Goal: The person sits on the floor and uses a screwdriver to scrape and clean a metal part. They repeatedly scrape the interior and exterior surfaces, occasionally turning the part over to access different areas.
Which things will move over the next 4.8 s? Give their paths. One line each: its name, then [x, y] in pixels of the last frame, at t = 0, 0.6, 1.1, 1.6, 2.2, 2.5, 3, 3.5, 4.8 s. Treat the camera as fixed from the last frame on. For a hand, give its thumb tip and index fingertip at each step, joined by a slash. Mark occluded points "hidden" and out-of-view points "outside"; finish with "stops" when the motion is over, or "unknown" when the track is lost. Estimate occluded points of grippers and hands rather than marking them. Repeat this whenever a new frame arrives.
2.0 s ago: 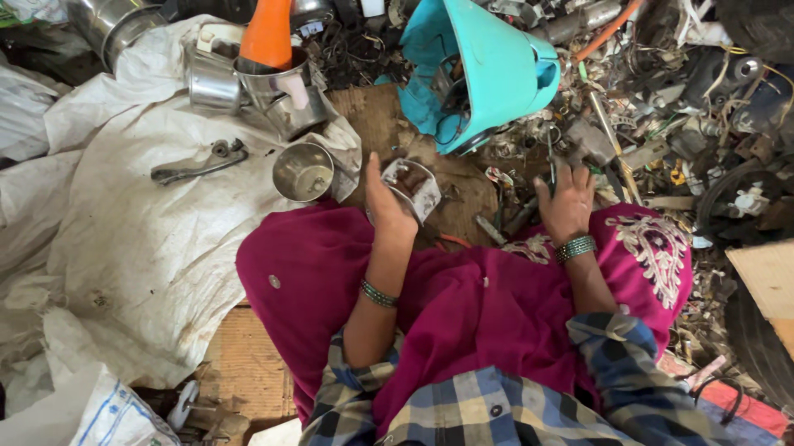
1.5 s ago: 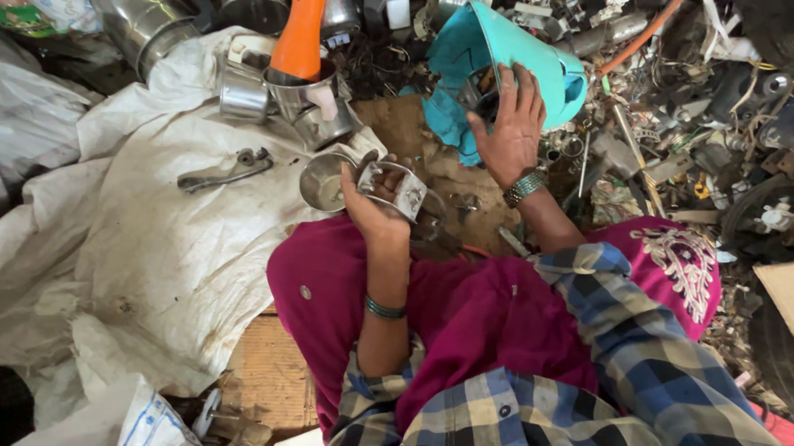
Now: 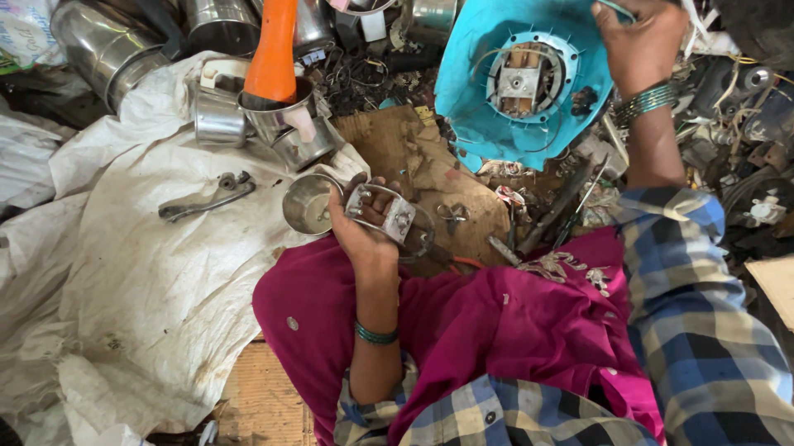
silver metal motor bracket: [381, 212] [383, 215] [390, 217] [397, 218] [412, 213] [422, 207] [455, 225] [471, 229] [429, 249]
turquoise plastic mixer housing with motor: [526, 77] [533, 73] [554, 105] [548, 137] [528, 137] [530, 144] [533, 164] stops
screwdriver with dark green handle: [579, 208] [579, 208] [579, 208] [579, 208] [579, 208] [579, 208] [579, 208] [579, 208] [551, 179]
left hand: [331, 189]/[360, 177] [334, 193]/[362, 179] [343, 193]/[370, 181] [355, 193]/[384, 182] [371, 181]/[399, 181] [372, 177]/[416, 179] [406, 191]/[449, 186] [442, 192]/[476, 199] [411, 237]/[404, 222]
right hand: [604, 17]/[612, 0] [602, 7]/outside [618, 44]/[621, 32] [605, 94]/[611, 83] [578, 115]/[589, 95] [564, 162]/[583, 126] [473, 231]/[482, 223] [480, 227]/[487, 225] [529, 192]/[542, 178]

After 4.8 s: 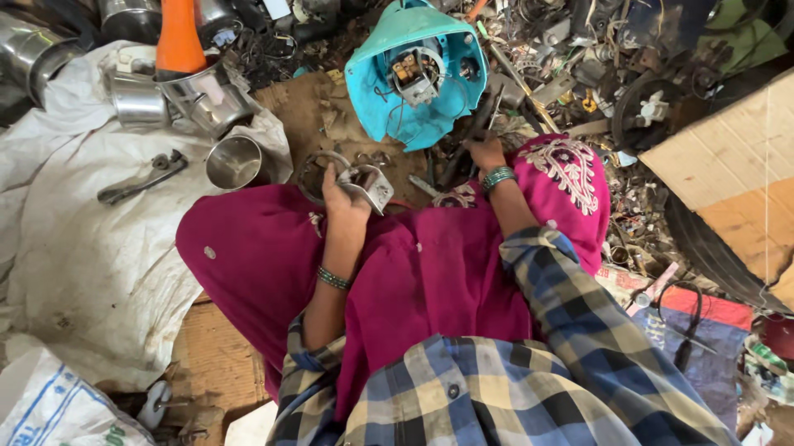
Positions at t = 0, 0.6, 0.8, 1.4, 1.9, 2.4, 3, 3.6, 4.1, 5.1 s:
silver metal motor bracket: [366, 188] [395, 190] [392, 186] [418, 174] [423, 178] [422, 179] [419, 179] [423, 188] [423, 180] [410, 184]
screwdriver with dark green handle: [486, 130] [479, 152] [488, 185] [479, 235] [479, 237] [482, 232] [473, 239] [464, 247] [467, 230] [451, 244]
left hand: [346, 176]/[342, 168] [350, 142]/[394, 150] [341, 132]/[402, 148] [347, 110]/[427, 131] [358, 121]/[433, 136] [362, 121]/[433, 136] [367, 133]/[430, 138] [382, 145]/[444, 155] [375, 142]/[440, 147] [346, 130]/[426, 140]
right hand: [464, 140]/[475, 128] [486, 139]/[483, 133] [494, 175]/[477, 171] [503, 268]/[488, 236] [490, 271]/[488, 237] [488, 266]/[496, 237] [498, 271]/[486, 238] [480, 278]/[459, 281] [468, 254]/[472, 228] [475, 276]/[460, 246]

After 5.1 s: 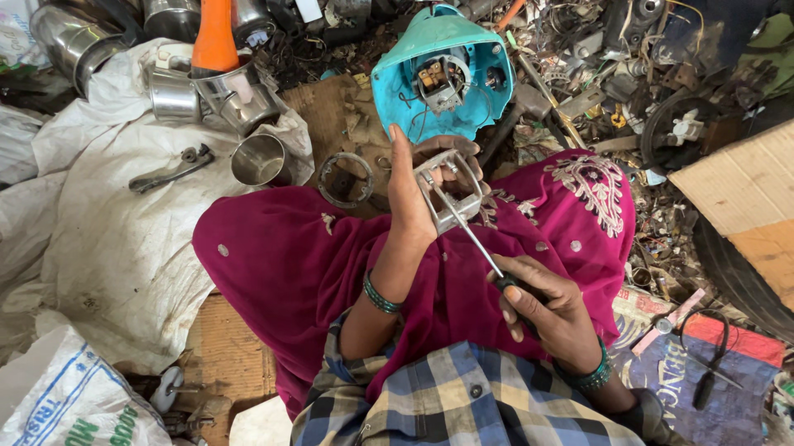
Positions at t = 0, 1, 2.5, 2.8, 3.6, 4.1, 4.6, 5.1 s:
silver metal motor bracket: [448, 191] [457, 189] [451, 186] [446, 182] [424, 185] [428, 189] [436, 189] [448, 190]
screwdriver with dark green handle: [485, 254] [493, 257] [506, 255] [499, 252] [513, 230] [504, 241] [500, 247] [495, 255]
left hand: [387, 132]/[468, 147] [401, 156]/[472, 152] [396, 155]/[464, 148] [385, 153]/[458, 147] [352, 146]/[429, 143] [355, 147]/[438, 146] [379, 158]/[450, 146] [401, 157]/[466, 154]
right hand: [509, 289]/[495, 257] [497, 287]/[502, 267] [527, 289]/[526, 263] [516, 287]/[519, 261] [516, 260]/[527, 235] [517, 276]/[519, 246] [527, 274]/[512, 256] [514, 283]/[493, 282]

